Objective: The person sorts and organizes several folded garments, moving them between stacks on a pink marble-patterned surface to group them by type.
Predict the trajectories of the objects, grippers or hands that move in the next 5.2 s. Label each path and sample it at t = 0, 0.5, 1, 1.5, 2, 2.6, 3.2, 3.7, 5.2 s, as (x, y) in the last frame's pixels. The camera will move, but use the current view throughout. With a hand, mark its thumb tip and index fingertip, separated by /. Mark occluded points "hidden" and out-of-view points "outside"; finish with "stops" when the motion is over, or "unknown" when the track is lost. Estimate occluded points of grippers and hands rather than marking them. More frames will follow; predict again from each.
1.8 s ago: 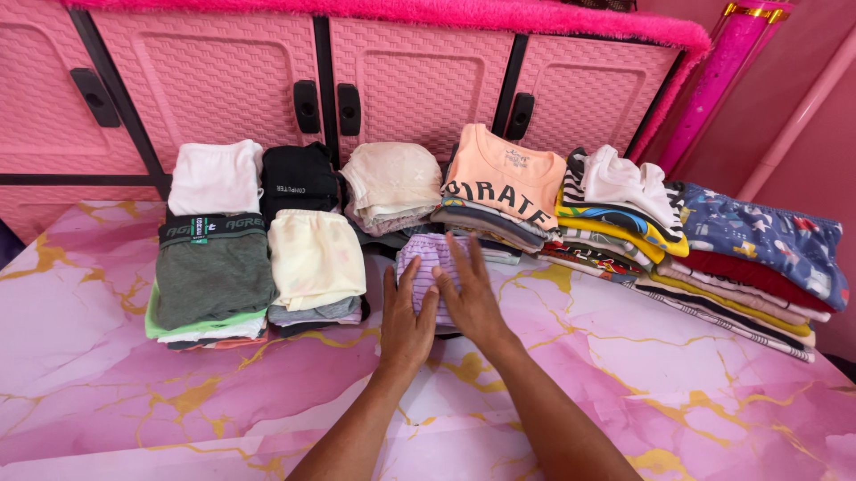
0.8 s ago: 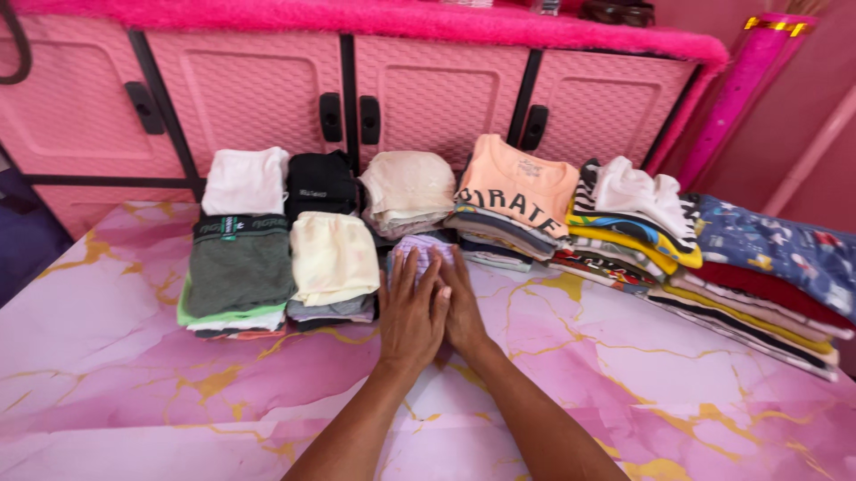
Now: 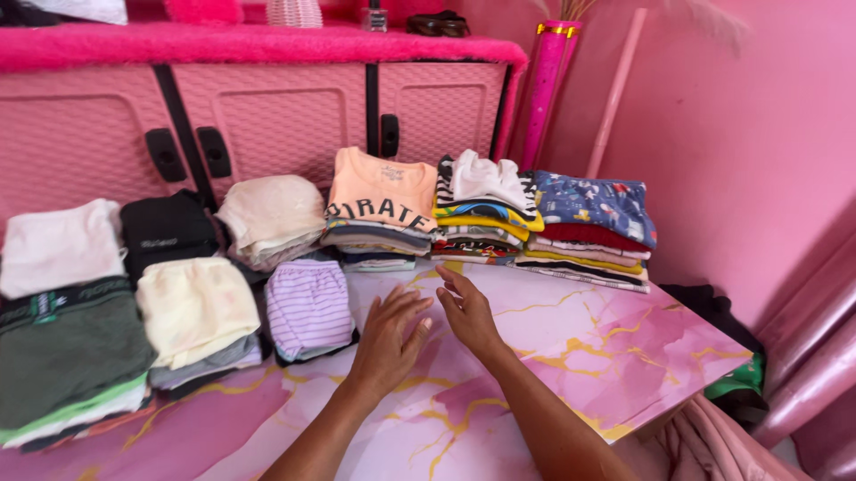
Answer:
white tank top: (487, 179) (487, 179) (478, 171) (469, 254) (442, 318) (424, 328) (377, 176) (368, 191) (262, 436)
left hand: (427, 325)/(430, 301) (480, 253)/(487, 242) (463, 253)/(471, 248) (431, 250)/(455, 255) (433, 314)/(434, 307) (405, 330)/(405, 315) (351, 175)/(331, 150) (343, 192)/(319, 152) (21, 450)/outside
right hand: (439, 291)/(438, 266) (508, 223)/(508, 200) (488, 187)/(488, 174) (491, 280)/(483, 262) (467, 313)/(481, 301) (451, 322)/(454, 299) (399, 181)/(408, 143) (391, 198)/(390, 178) (174, 414)/(153, 378)

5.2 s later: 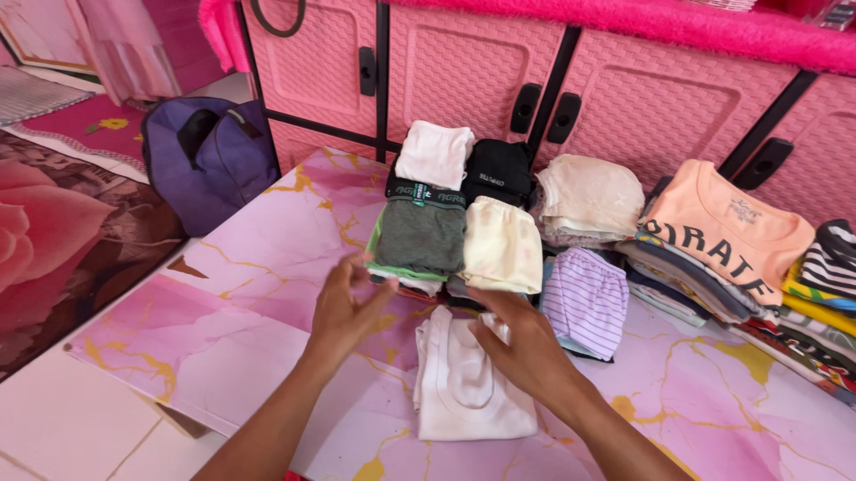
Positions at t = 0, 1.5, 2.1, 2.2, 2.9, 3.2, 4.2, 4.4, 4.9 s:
clothes stack topped with gray-green boxers: (419, 238) (349, 151) (362, 153) stops
clothes stack topped with cream shorts: (502, 250) (502, 250) (502, 250) (502, 250) (450, 249) (376, 239) (306, 216) stops
left hand: (393, 289)/(369, 261) (317, 156)/(318, 163) (389, 226)/(372, 215) (426, 239)/(408, 232) (434, 266)/(399, 233) (353, 250)/(321, 220) (424, 257)/(422, 221) (506, 293)/(504, 266) (557, 291)/(530, 276)
right hand: (478, 330)/(476, 294) (341, 190)/(353, 150) (424, 223)/(417, 186) (464, 242)/(461, 204) (460, 279)/(463, 249) (387, 265)/(396, 227) (417, 337)/(409, 316) (473, 367)/(467, 355) (600, 294)/(613, 281)

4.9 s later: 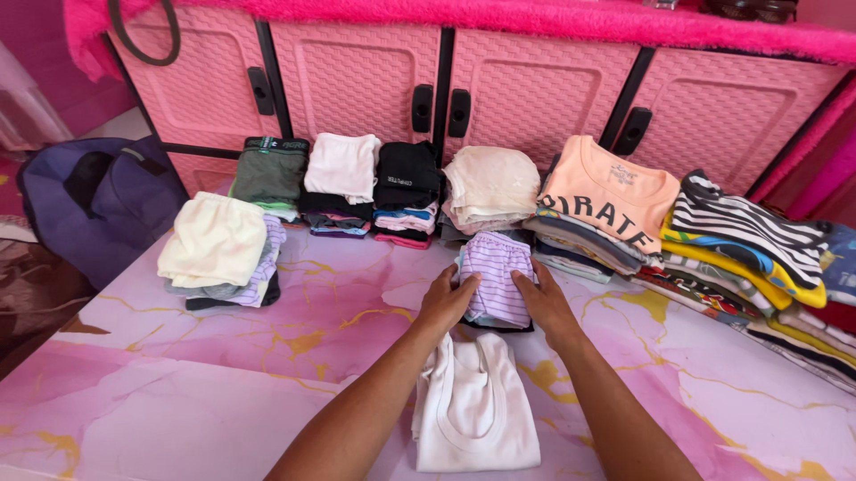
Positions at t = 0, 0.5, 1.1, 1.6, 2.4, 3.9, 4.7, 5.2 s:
clothes stack topped with purple striped shorts: (496, 279) (435, 267) (313, 251) (306, 257) stops
white tank top: (475, 406) (475, 406) (475, 406) (462, 402) (404, 286) (413, 282) stops
peach PIRATE shirt: (607, 192) (607, 192) (607, 192) (607, 192) (607, 192) (604, 189) (533, 277) (416, 252)
left hand: (479, 277)/(455, 267) (418, 265)/(415, 257) (320, 264)/(307, 237) (408, 305)/(406, 270) (390, 309)/(384, 281) (578, 285)/(580, 276) (525, 277)/(535, 268) (372, 255)/(374, 231)
right hand: (515, 273)/(528, 259) (450, 259)/(462, 243) (330, 262)/(349, 238) (458, 393)/(448, 358) (411, 301)/(415, 270) (608, 225)/(612, 204) (592, 293)/(585, 282) (455, 266)/(458, 233)

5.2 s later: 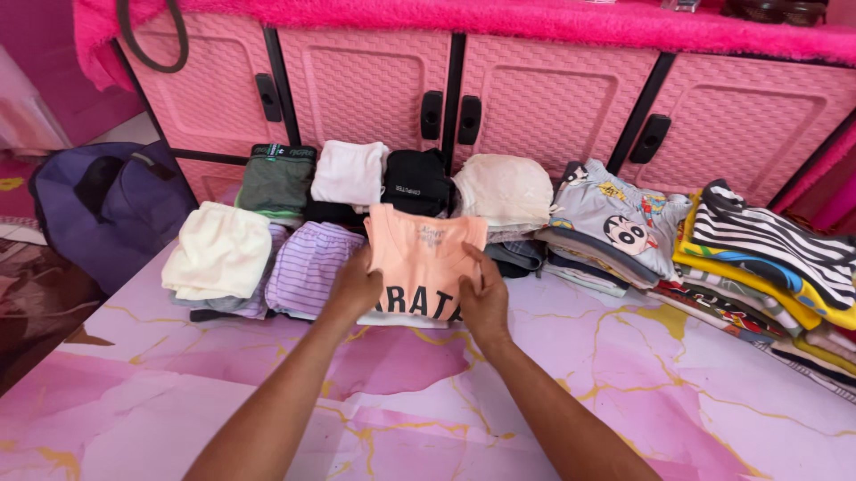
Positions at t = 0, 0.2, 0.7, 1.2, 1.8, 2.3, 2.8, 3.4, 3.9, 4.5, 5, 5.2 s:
peach PIRATE shirt: (423, 265) (421, 275) (414, 283) (418, 286) (418, 286) (418, 286) (418, 286) hidden hidden hidden hidden hidden
light gray cartoon-print shorts: (615, 216) (615, 216) (615, 216) (615, 216) (617, 205) (609, 265) (561, 333) (415, 281) (417, 291) (427, 287) (418, 289) (418, 289)
dark slate gray shorts: hidden hidden hidden hidden hidden (610, 215) (610, 215) (610, 215) (610, 215) (610, 215) (619, 209) (628, 206)
left hand: (377, 268)/(380, 243) (378, 288)/(376, 259) (386, 299)/(387, 252) (420, 305)/(414, 272) (569, 270)/(580, 282) (573, 278)/(568, 274) (528, 315)/(514, 292) (365, 268)/(360, 239) (380, 280)/(388, 242) (425, 288)/(422, 262) (567, 301)/(569, 295) (577, 263)/(585, 273)
right hand: (463, 280)/(466, 246) (458, 290)/(460, 260) (450, 295)/(453, 261) (518, 267)/(524, 239) (616, 227)/(616, 224) (639, 301)/(632, 294) (601, 336)/(616, 323) (462, 277)/(469, 267) (442, 293)/(441, 272) (480, 280)/(479, 257) (618, 250)/(625, 224) (639, 242)/(640, 220)

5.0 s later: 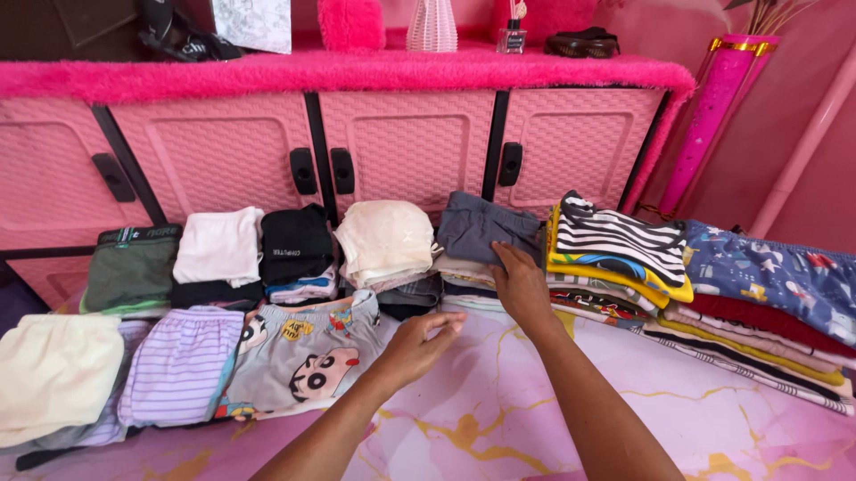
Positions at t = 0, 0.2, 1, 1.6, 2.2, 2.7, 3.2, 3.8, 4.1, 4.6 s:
dark slate gray shorts: (488, 230) (491, 227) (461, 362) (293, 335) (296, 336) (296, 345) stops
taupe drawstring shorts: hidden (466, 255) (466, 255) (466, 255) (466, 255) (466, 255) (466, 255) (473, 245) (473, 280) (480, 361)
left hand: (457, 328)/(461, 320) (458, 289)/(473, 295) (444, 362)/(437, 340) (265, 343)/(252, 313) (300, 344)/(281, 319) (322, 344)/(302, 311) (350, 349)/(329, 310) (407, 344)/(401, 315) (423, 325)/(437, 329) (444, 371)/(419, 347)
right hand: (495, 267)/(496, 243) (507, 259)/(503, 238) (479, 369)/(491, 339) (329, 329)/(329, 301) (309, 347)/(318, 308) (357, 306)/(349, 270) (369, 281)/(354, 249) (467, 262)/(464, 241) (485, 308)/(477, 292) (461, 380)/(451, 343)

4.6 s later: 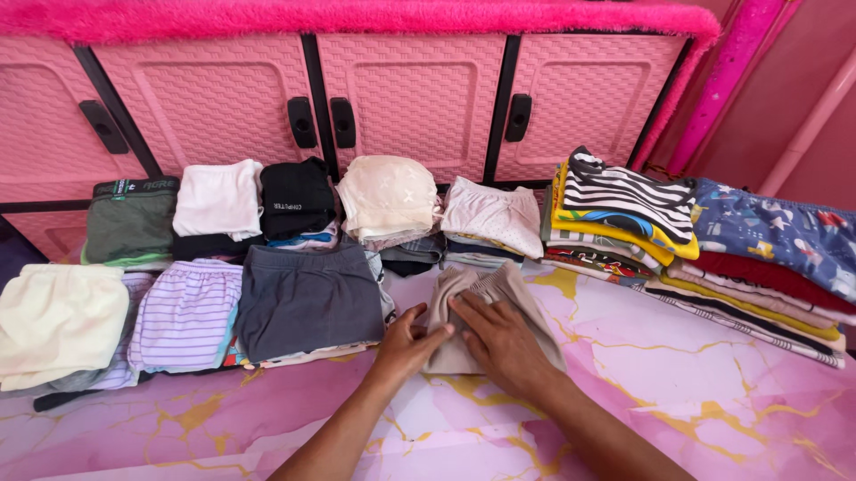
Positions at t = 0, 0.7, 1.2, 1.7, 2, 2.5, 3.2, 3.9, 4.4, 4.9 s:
taupe drawstring shorts: (488, 318) (454, 310) (295, 289) (294, 291) (295, 285) (304, 286) (304, 286) (304, 286) (304, 286) hidden
pale pink-white shorts: (492, 215) (492, 215) (492, 215) (492, 215) (492, 215) (492, 215) (487, 204) (469, 313) (321, 259) (307, 286)
left hand: (451, 328)/(425, 305) (405, 306)/(405, 280) (242, 302)/(225, 262) (292, 294)/(293, 272) (292, 286)/(270, 256) (324, 282)/(312, 254) (447, 304)/(462, 300) (441, 321)/(445, 303) (267, 283)/(249, 243) (282, 272)/(278, 234)
right hand: (469, 336)/(459, 300) (495, 307)/(499, 263) (354, 275)/(342, 238) (320, 293)/(303, 263) (316, 283)/(316, 254) (401, 268)/(395, 246) (495, 222)/(489, 209) (497, 319)/(503, 287) (358, 268)/(349, 240) (314, 281)/(299, 246)

